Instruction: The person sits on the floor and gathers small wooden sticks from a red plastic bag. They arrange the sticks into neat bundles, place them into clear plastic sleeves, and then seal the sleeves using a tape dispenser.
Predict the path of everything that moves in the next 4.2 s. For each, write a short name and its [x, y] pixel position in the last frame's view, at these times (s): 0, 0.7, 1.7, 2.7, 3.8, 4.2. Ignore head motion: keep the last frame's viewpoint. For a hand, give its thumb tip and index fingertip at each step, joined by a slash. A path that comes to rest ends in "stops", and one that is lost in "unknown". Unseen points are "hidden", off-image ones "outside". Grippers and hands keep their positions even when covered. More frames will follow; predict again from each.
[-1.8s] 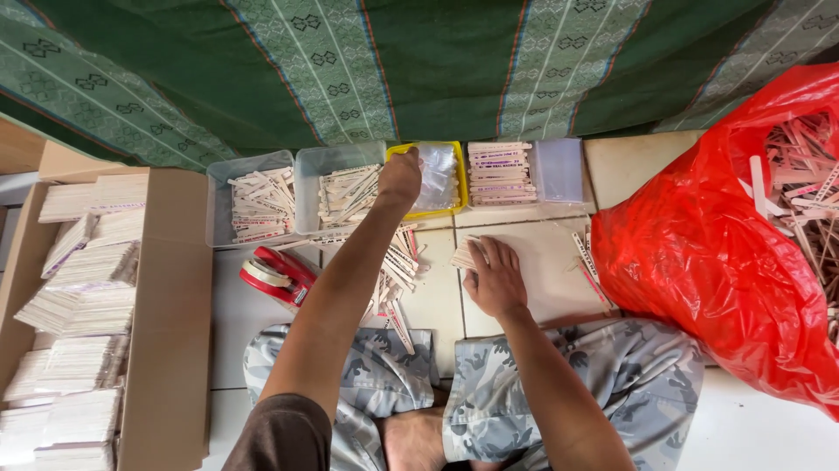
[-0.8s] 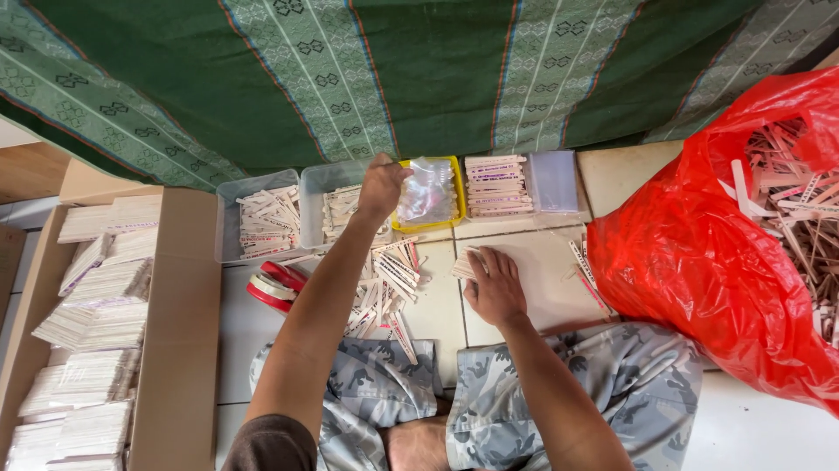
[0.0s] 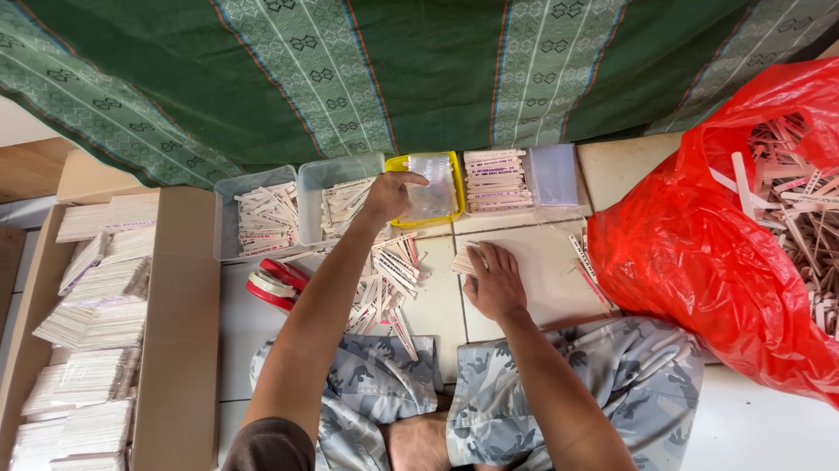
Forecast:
clear plastic sleeve: [422, 186] [396, 165] [416, 275] [436, 271] [443, 275] [443, 268]
bundle of wooden sticks: [469, 260] [469, 260] [490, 278] [481, 265] stops
left hand: [403, 185]/[429, 184] [382, 152]/[399, 155] [416, 271]/[422, 271] [448, 278]/[450, 278] [458, 286]/[454, 287] [453, 273]/[449, 278]
right hand: [469, 277]/[468, 250] [467, 277]/[468, 248] [493, 295]/[498, 267] [487, 282]/[482, 258] stops

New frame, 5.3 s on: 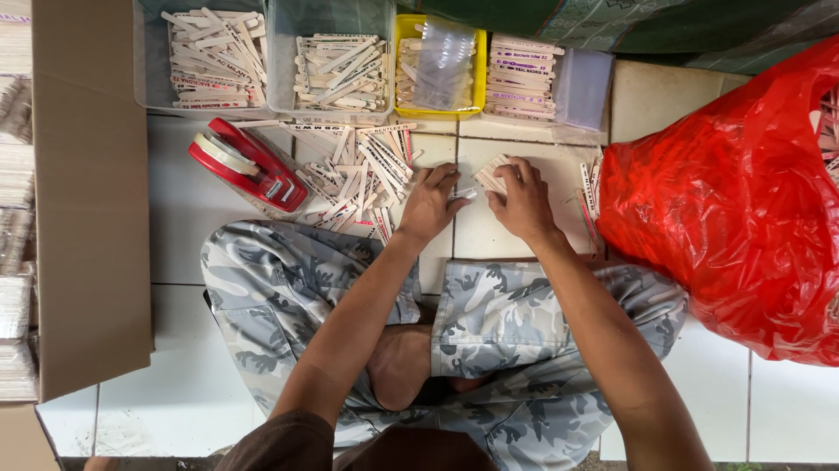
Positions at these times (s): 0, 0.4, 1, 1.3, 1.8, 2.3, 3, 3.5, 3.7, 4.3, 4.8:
clear plastic sleeve: [452, 187] [451, 182] [448, 174] [450, 178] [451, 178] [454, 179] [452, 180] [456, 187] [471, 174] [486, 175] [489, 178]
bundle of wooden sticks: [496, 177] [496, 175] [492, 179] [489, 178] [491, 177] [489, 185] [495, 194] [498, 187] [502, 183] stops
left hand: [466, 201]/[458, 177] [463, 189]/[463, 184] [458, 187]/[451, 186] [469, 200]/[454, 187] [461, 191]/[458, 183] [459, 197]/[463, 184] [453, 199]/[461, 184] [460, 202]/[470, 185] [475, 180]/[477, 181] [485, 176]/[485, 173] [481, 178]/[485, 170]
right hand: [493, 195]/[498, 176] [493, 194]/[499, 176] [489, 198]/[495, 178] [486, 196]/[491, 177] [488, 197]/[494, 177] [499, 185]/[503, 177] [478, 213]/[506, 163] [484, 214]/[510, 168] [488, 213]/[512, 170] [493, 209]/[509, 166] [494, 210]/[509, 166]

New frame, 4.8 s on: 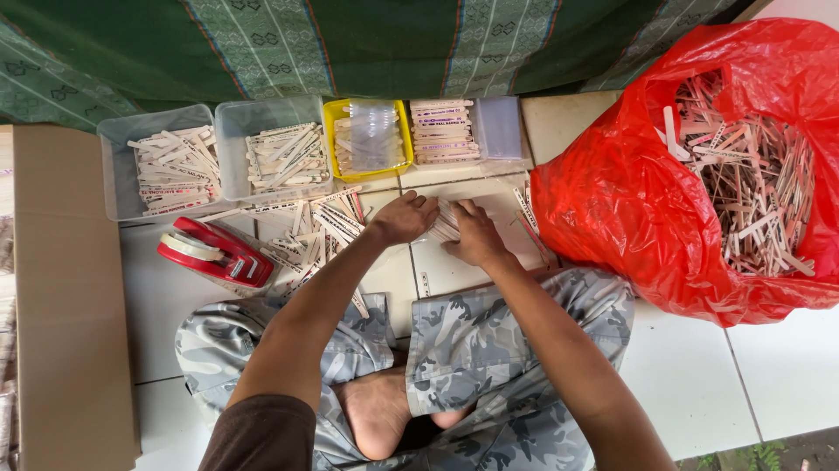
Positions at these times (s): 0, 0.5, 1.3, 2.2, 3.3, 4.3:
clear plastic sleeve: [437, 220] [428, 227] [427, 231] [382, 251] [385, 245] [411, 232]
bundle of wooden sticks: [452, 222] [450, 226] [453, 229] [444, 232] [457, 234] [438, 231]
left hand: [429, 221]/[431, 214] [434, 225]/[430, 220] [439, 235]/[449, 234] [438, 258]/[438, 208] [443, 251]/[450, 220] [410, 214]/[421, 211]
right hand: [446, 246]/[450, 205] [450, 248]/[447, 207] [448, 252]/[446, 215] [441, 250]/[438, 220] [471, 210]/[477, 206] [430, 248]/[431, 234]

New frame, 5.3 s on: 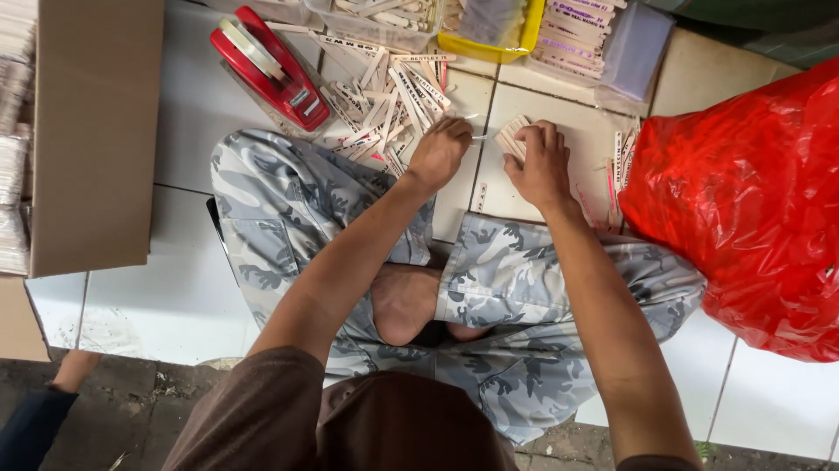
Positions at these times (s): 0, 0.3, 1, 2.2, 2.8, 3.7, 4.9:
clear plastic sleeve: [465, 133] [465, 131] [467, 131] [463, 155] [468, 143] [469, 136] [462, 145]
left hand: [466, 141]/[468, 141] [473, 137]/[467, 134] [477, 138]/[468, 129] [465, 143]/[465, 124] [468, 128]/[465, 132] [478, 117]/[468, 122] [479, 133]/[475, 132]
right hand: [510, 160]/[520, 139] [508, 156]/[520, 143] [503, 155]/[517, 146] [501, 164]/[512, 151] [495, 151]/[501, 131] [496, 147]/[507, 137] [493, 142]/[506, 131]

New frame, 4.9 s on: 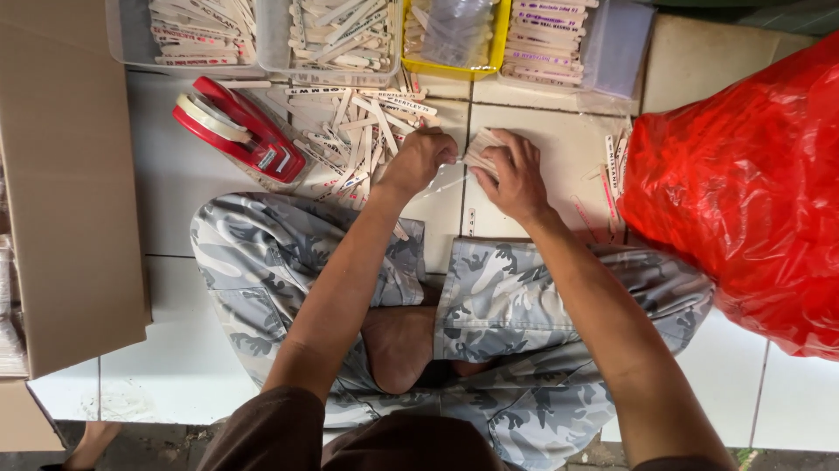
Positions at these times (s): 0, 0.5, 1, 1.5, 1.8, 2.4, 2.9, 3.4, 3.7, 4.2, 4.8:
clear plastic sleeve: [442, 174] [445, 168] [447, 170] [446, 165] [446, 157] [446, 151] [449, 156] [448, 156] [448, 156] [451, 153] [457, 157]
left hand: [458, 160]/[453, 159] [458, 162]/[448, 154] [455, 151]/[452, 148] [454, 148]/[452, 146] [454, 140]/[449, 118] [450, 166]/[458, 151] [449, 159]/[443, 160] [455, 163]/[447, 160] [456, 162]/[447, 160] [468, 171]/[453, 158] [447, 159]/[463, 144]
right hand: [473, 168]/[485, 156] [477, 161]/[493, 158] [474, 165]/[491, 163] [473, 167]/[489, 164] [475, 167]/[489, 159] [487, 175]/[494, 158] [488, 182]/[492, 166] [491, 171]/[501, 161] [489, 169]/[499, 159] [484, 167]/[493, 155] [480, 183]/[485, 158]

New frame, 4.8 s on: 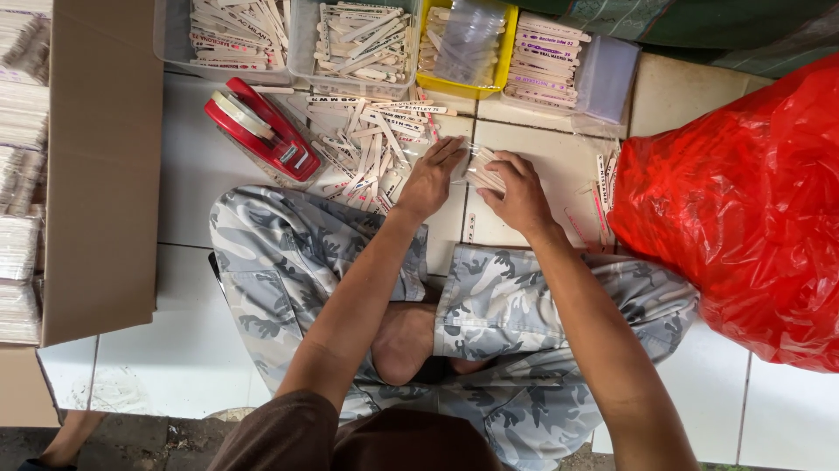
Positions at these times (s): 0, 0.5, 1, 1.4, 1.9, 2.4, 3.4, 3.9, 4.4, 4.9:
clear plastic sleeve: [461, 165] [457, 166] [456, 167] [456, 168] [460, 173] [464, 175] [463, 174] [440, 187] [456, 190] [472, 172]
bundle of wooden sticks: [486, 173] [485, 176] [483, 176] [481, 176] [480, 174] [474, 177] [468, 175] [461, 174] [467, 171] [486, 172]
left hand: [452, 166]/[468, 153] [451, 171]/[470, 154] [455, 173]/[473, 150] [454, 170]/[469, 146] [457, 199]/[468, 147] [460, 198]/[472, 155] [460, 183]/[462, 141] [425, 177]/[423, 178] [468, 190]/[470, 200] [481, 204]/[470, 156]
right hand: [482, 191]/[488, 167] [481, 195]/[484, 175] [482, 196]/[485, 178] [480, 195]/[482, 175] [487, 196]/[480, 170] [484, 198]/[477, 174] [474, 198]/[473, 173] [471, 195]/[479, 180] [476, 193]/[480, 174] [500, 196]/[492, 173]

